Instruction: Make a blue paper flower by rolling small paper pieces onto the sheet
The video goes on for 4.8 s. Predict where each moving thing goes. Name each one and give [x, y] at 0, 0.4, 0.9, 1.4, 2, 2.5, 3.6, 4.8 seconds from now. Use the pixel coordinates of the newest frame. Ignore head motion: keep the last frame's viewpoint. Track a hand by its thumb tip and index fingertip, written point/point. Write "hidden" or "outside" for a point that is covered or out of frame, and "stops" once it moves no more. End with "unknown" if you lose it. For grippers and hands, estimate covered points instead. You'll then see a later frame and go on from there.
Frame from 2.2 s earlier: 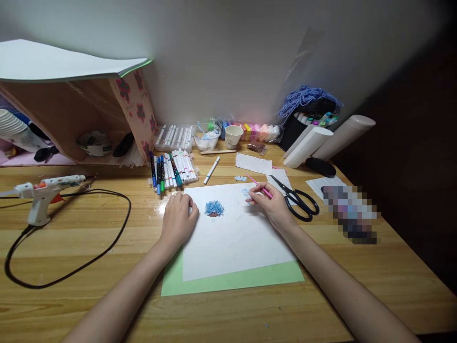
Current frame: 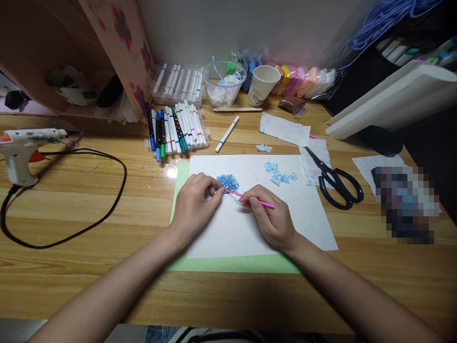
pink rolling tool: [250, 198] [250, 197] [235, 180] [236, 179] [247, 181] [244, 183] [285, 147] [272, 163]
small blue paper piece: hidden hidden hidden hidden hidden hidden [270, 166] [249, 185]
left hand: [221, 189]/[222, 191] [207, 178]/[210, 177] [208, 180]/[209, 178] [208, 180]/[209, 179] [207, 180]/[208, 178] [207, 180]/[209, 179] [206, 176]/[209, 178] [234, 193]/[234, 186]
right hand: [251, 199]/[241, 204] [252, 196]/[240, 201] [223, 181]/[231, 188] [222, 180]/[228, 188] [238, 180]/[235, 190] [234, 182]/[230, 190] [270, 167]/[275, 170] [255, 180]/[275, 182]

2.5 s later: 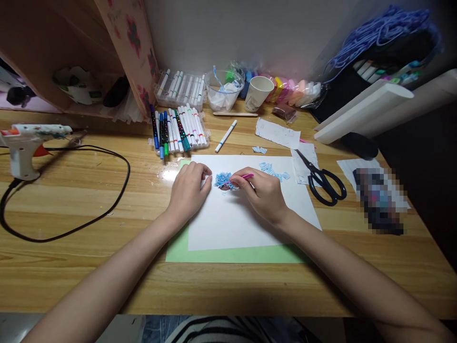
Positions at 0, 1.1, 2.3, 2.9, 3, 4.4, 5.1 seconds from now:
pink rolling tool: [243, 178] [279, 148] [268, 161] [251, 173] [251, 173] [250, 196] [250, 191]
small blue paper piece: hidden [265, 165] [247, 180] [230, 192] [231, 194] [228, 188] [231, 187]
small blue fringed paper piece: hidden hidden [247, 184] [214, 233] stops
left hand: [208, 177]/[209, 176] [207, 174]/[210, 175] [234, 187]/[234, 182] [229, 192]/[226, 196] [227, 193]/[225, 197] [225, 186]/[226, 189] [206, 176]/[209, 178]
right hand: [234, 176]/[231, 185] [266, 166]/[270, 169] [253, 175]/[270, 178] [235, 194]/[252, 194] [235, 194]/[250, 195] [251, 199]/[242, 205] [249, 192]/[239, 196]

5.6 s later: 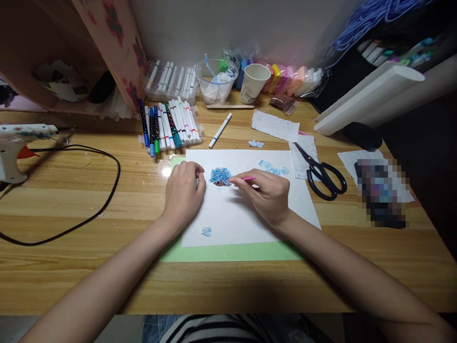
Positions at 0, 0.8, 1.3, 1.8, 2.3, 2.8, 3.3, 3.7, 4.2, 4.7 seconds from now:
pink rolling tool: [241, 179] [247, 182] [243, 181] [241, 183] [242, 183] [242, 176] [250, 170] [303, 149] [297, 148] [293, 153]
small blue paper piece: [252, 143] [252, 143] [252, 143] [252, 143] [252, 143] [252, 143] [252, 143] [252, 143] [255, 141] [265, 153]
left hand: [199, 174]/[202, 174] [199, 175]/[202, 175] [199, 175]/[202, 174] [199, 175]/[202, 175] [199, 175]/[202, 175] [200, 175]/[203, 174] [199, 175]/[203, 175] [211, 168]/[213, 170] [254, 145]/[252, 142] [264, 146]/[264, 148]
right hand: [233, 178]/[230, 186] [235, 182]/[236, 185] [233, 182]/[235, 186] [230, 185]/[232, 186] [233, 184]/[235, 187] [231, 176]/[234, 183] [244, 164]/[242, 174] [296, 151]/[284, 147] [291, 152]/[278, 151] [279, 154]/[277, 156]

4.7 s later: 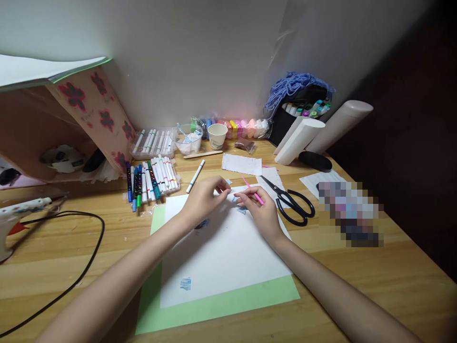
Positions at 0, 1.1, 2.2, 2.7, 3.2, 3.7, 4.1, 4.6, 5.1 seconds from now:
pink rolling tool: [253, 192] [226, 232] [221, 236] [221, 236] [220, 235] [209, 227] [212, 212] [209, 223] [210, 219]
small blue paper piece: [231, 195] [195, 234] [199, 231] stops
left hand: [228, 190]/[230, 191] [196, 238]/[193, 231] [199, 232]/[202, 226] [198, 229]/[203, 222] [178, 209]/[178, 213] stops
right hand: [241, 195]/[243, 196] [226, 231]/[215, 236] [221, 235]/[212, 244] [218, 236]/[211, 242] [217, 235]/[211, 241] [198, 229]/[204, 233] [200, 212]/[208, 224] [204, 228]/[199, 233] [197, 223]/[209, 228]

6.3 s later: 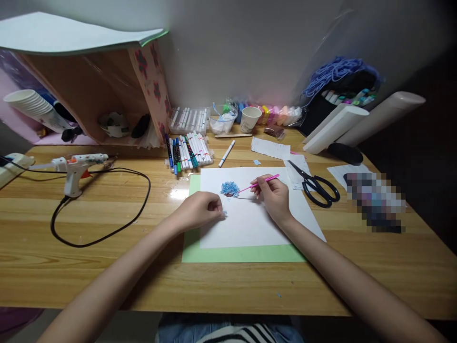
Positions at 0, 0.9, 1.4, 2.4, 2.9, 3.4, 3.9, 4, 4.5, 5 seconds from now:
pink rolling tool: [258, 184] [251, 197] [253, 194] [260, 196] [252, 196] [252, 196] [251, 195] [251, 196] [250, 195] [246, 187]
small blue fringed paper piece: [224, 213] [227, 200] [232, 195] [236, 194] stops
left hand: [227, 216]/[220, 216] [228, 203]/[226, 204] [231, 195]/[232, 196] [230, 193]/[232, 196] [231, 192]/[232, 195] [215, 187]/[214, 191] stops
right hand: [258, 177]/[252, 184] [245, 197]/[240, 198] [246, 194]/[243, 195] [252, 195]/[248, 197] [245, 196]/[242, 198] [244, 196]/[241, 196] [243, 196]/[240, 197] [244, 195]/[240, 197] [243, 195]/[241, 197] [238, 188]/[241, 193]

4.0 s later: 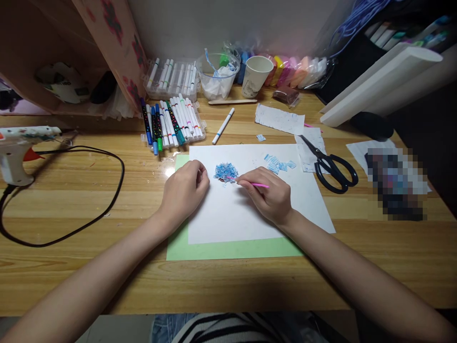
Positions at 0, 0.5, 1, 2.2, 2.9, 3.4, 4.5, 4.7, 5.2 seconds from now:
pink rolling tool: [251, 184] [250, 183] [245, 172] [249, 172] [241, 175] [252, 160] [309, 158] [317, 154] [316, 149]
left hand: [204, 174]/[204, 178] [204, 174]/[205, 177] [204, 175]/[205, 176] [204, 175]/[205, 177] [204, 174]/[205, 176] [203, 174]/[204, 176] [229, 195]/[244, 170] [244, 161]/[247, 150] [263, 136]/[262, 131]
right hand: [241, 183]/[237, 186] [240, 183]/[237, 186] [234, 174]/[238, 180] [242, 172]/[236, 177] [232, 175]/[233, 179] [242, 160]/[240, 170] [318, 150]/[297, 157] [325, 145]/[304, 153] [327, 142]/[306, 149]

